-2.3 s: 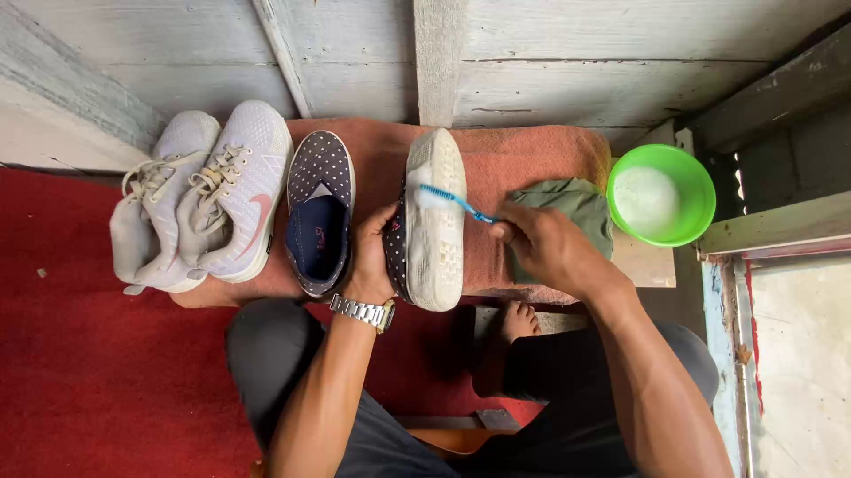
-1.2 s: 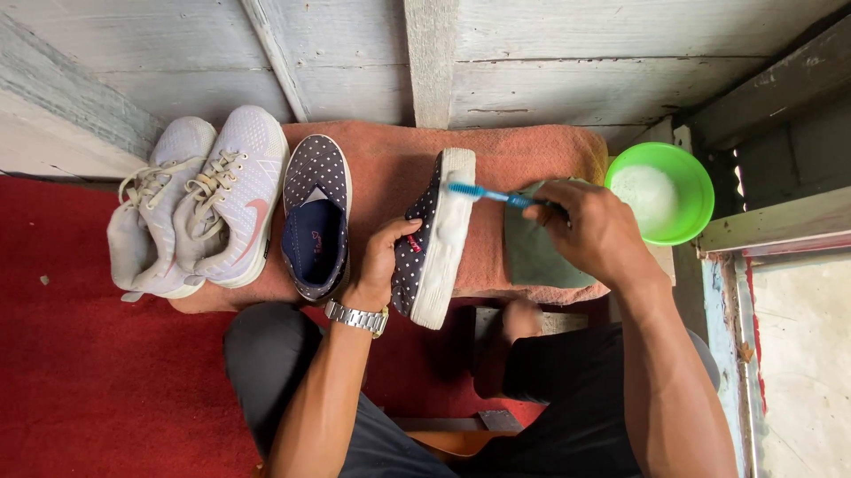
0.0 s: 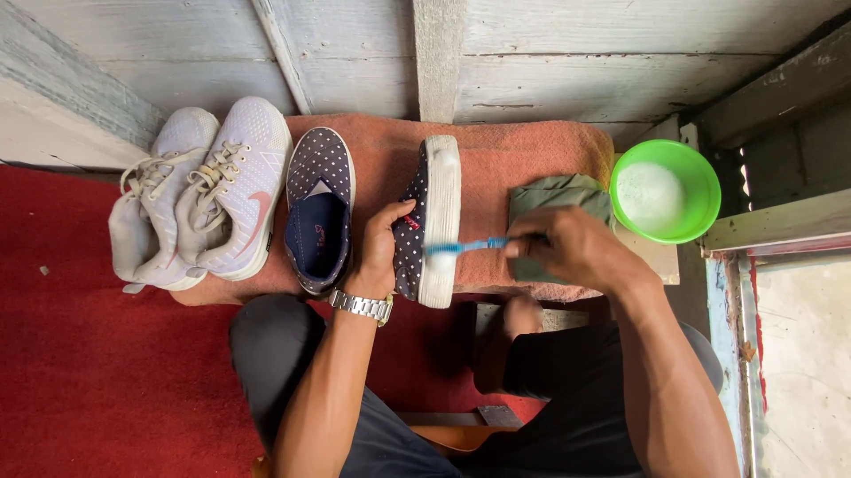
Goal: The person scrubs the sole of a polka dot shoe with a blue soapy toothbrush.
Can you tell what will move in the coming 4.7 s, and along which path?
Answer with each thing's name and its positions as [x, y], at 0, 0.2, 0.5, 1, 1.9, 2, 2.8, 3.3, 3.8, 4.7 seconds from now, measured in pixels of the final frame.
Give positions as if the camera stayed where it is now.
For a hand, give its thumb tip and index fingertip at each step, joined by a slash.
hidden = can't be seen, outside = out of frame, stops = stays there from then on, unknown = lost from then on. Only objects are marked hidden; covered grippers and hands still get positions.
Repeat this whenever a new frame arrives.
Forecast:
navy polka dot slip-on shoe: [429, 223] [429, 220] [428, 216] [428, 215] [426, 223] [426, 225] [429, 221] [436, 233] [430, 246] [441, 249]
blue toothbrush: [484, 244] [484, 251] [484, 241] [487, 231] [488, 230] [485, 252] [488, 253] [501, 230] [503, 231] [526, 183]
left hand: [406, 199]/[412, 206] [412, 198]/[416, 205] [412, 193]/[413, 200] [414, 189]/[418, 197] [405, 202]/[409, 208] [404, 204]/[408, 209] [405, 204]/[409, 207] [418, 219]/[418, 220] [411, 239]/[412, 239] [423, 247]/[424, 251]
right hand: [513, 247]/[505, 246] [516, 249]/[502, 253] [523, 246]/[507, 248] [528, 239]/[512, 238] [523, 241]/[513, 242] [517, 252]/[506, 258] [520, 254]/[510, 256] [534, 240]/[529, 241] [530, 237]/[528, 245] [555, 203]/[551, 209]

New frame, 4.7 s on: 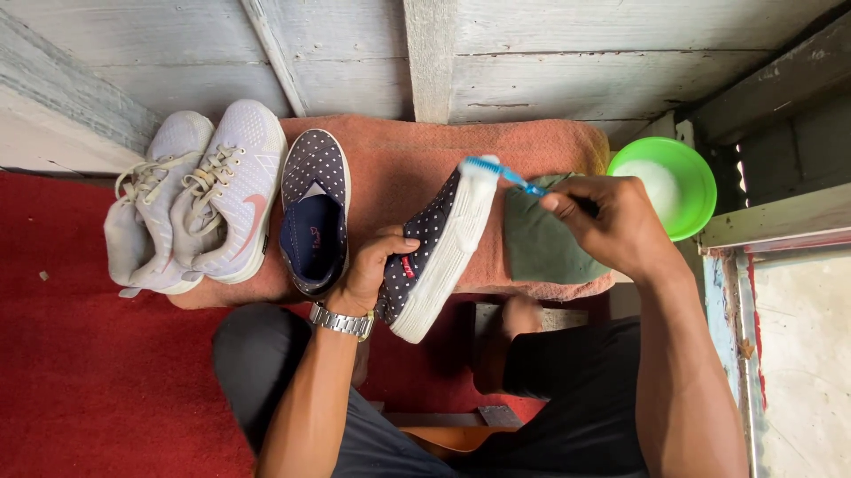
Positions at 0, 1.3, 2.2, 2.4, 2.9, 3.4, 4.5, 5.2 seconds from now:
blue toothbrush: [520, 182] [519, 183] [516, 183] [512, 196] [514, 184] [511, 178] [502, 183] [507, 195]
left hand: [418, 248]/[419, 252] [413, 247]/[413, 253] [419, 248]/[418, 255] [416, 247]/[418, 249] [413, 240]/[416, 243] [413, 239]/[413, 243] [406, 230]/[406, 233] [413, 242]/[411, 247]
right hand: [549, 202]/[545, 208] [544, 198]/[545, 201] [541, 198]/[544, 202] [539, 206]/[536, 205] [535, 194]/[534, 194] [536, 189]/[537, 188] [524, 191]/[522, 187] [521, 195]/[523, 193]

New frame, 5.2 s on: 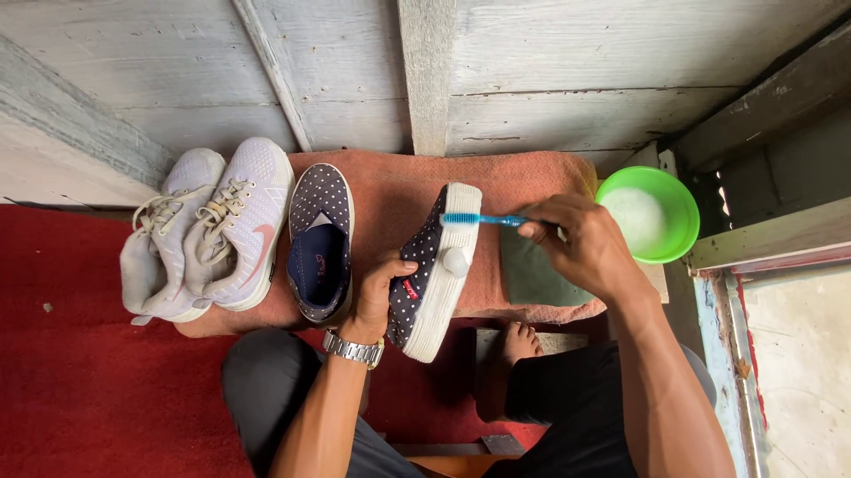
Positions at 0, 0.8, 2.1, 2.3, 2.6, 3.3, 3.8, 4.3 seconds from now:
navy polka dot slip-on shoe: [435, 272] [432, 268] [436, 272] [435, 270] [433, 268] [429, 265] [424, 260] [421, 257]
blue toothbrush: [501, 220] [499, 215] [507, 205] [510, 200] [511, 200] [488, 218] [475, 221] [475, 213]
left hand: [414, 266]/[412, 272] [408, 260]/[410, 263] [419, 264]/[414, 270] [411, 260]/[409, 265] [413, 257]/[413, 263] [406, 257]/[408, 258] [399, 248]/[404, 249] [395, 238]/[399, 244]
right hand: [515, 220]/[516, 219] [516, 219]/[521, 217] [529, 215]/[526, 210] [535, 208]/[532, 208] [534, 212]/[534, 208] [507, 225]/[508, 220] [496, 229]/[497, 221] [502, 227]/[494, 220]

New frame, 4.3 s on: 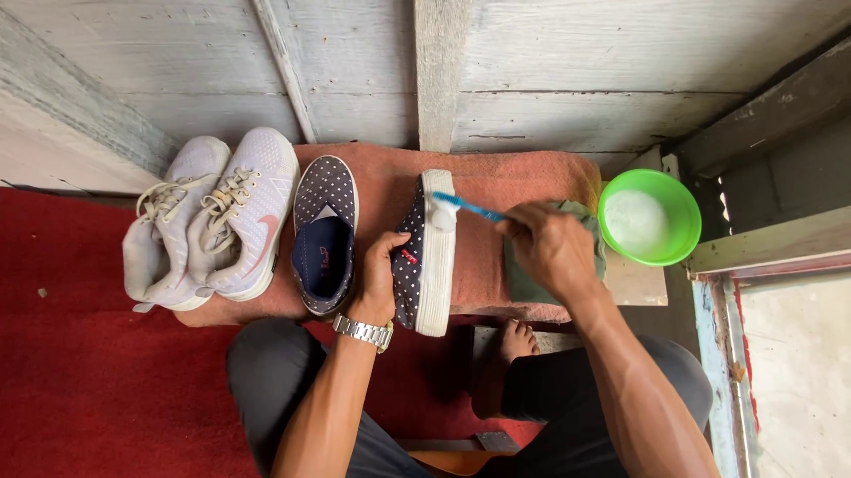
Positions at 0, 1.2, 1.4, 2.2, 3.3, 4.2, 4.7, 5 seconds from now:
blue toothbrush: [481, 211] [470, 218] [473, 202] [486, 198] [493, 191] [468, 201] [475, 192] [477, 203]
right hand: [508, 226]/[500, 219] [499, 237]/[490, 228] [503, 223]/[493, 212] [508, 213]/[512, 215] [510, 213]/[514, 207] [497, 226]/[490, 218] [492, 217]/[490, 222] [498, 225]/[500, 222]

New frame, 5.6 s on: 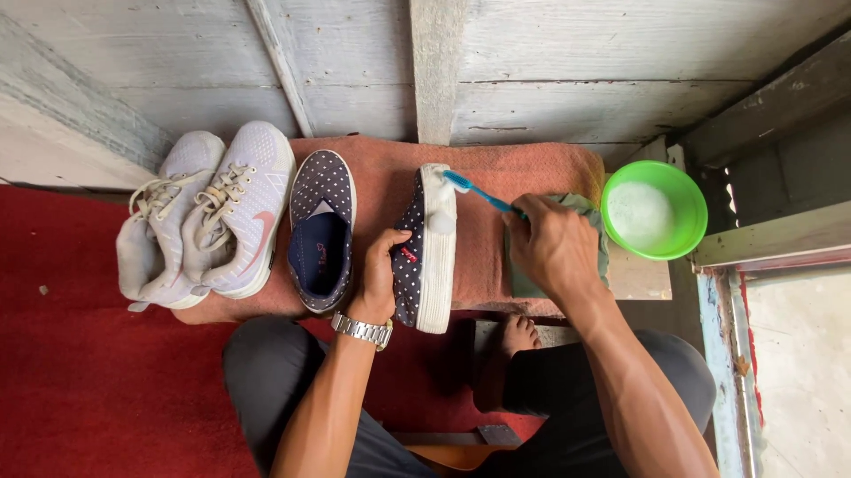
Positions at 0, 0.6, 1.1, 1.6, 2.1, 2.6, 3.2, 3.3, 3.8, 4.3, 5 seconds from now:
blue toothbrush: [491, 199] [489, 201] [487, 218] [478, 245] [483, 214] [477, 243] [481, 242] [483, 233] [481, 210] [482, 214] [485, 223]
right hand: [510, 219]/[513, 214] [511, 222]/[514, 219] [515, 228]/[512, 222] [511, 242]/[498, 245] [508, 223]/[506, 220] [504, 235]/[497, 234] [509, 240]/[500, 237] [508, 234]/[501, 228] [504, 227]/[501, 227] [513, 226]/[502, 223] [507, 223]/[508, 226]

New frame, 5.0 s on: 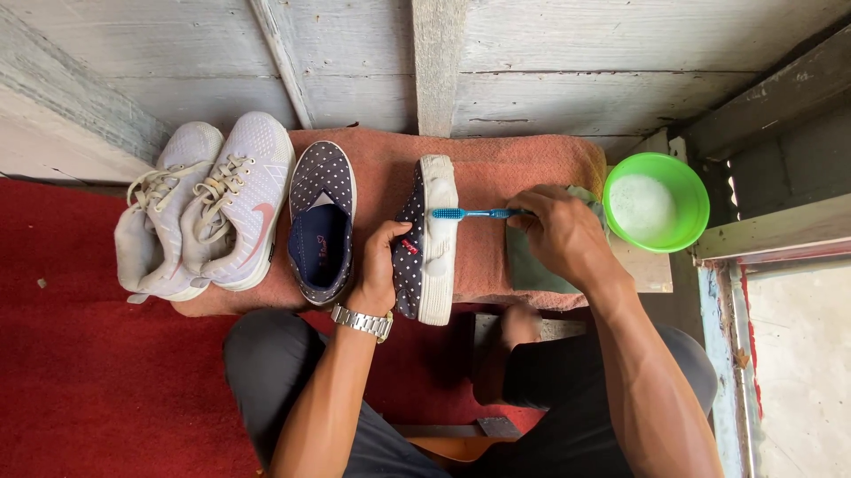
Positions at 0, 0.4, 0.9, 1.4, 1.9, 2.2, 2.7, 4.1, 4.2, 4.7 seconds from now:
blue toothbrush: [488, 214] [486, 244] [475, 198] [467, 254] [488, 218] [489, 213] [482, 242] [487, 205] [496, 196] [505, 177]
left hand: [405, 222]/[407, 229] [403, 223]/[406, 229] [399, 220]/[406, 220] [396, 222]/[405, 221] [408, 224]/[412, 231] [407, 221]/[409, 229] [405, 221]/[408, 228] [402, 228]/[407, 234] [404, 230]/[407, 235] [419, 244]/[422, 241]
right hand: [510, 215]/[511, 217] [508, 237]/[498, 240] [497, 219]/[489, 221] [498, 261]/[485, 269] [510, 215]/[513, 218] [519, 209]/[511, 218] [504, 230]/[503, 244] [509, 202]/[512, 207] [517, 192]/[520, 198] [529, 179]/[538, 184]

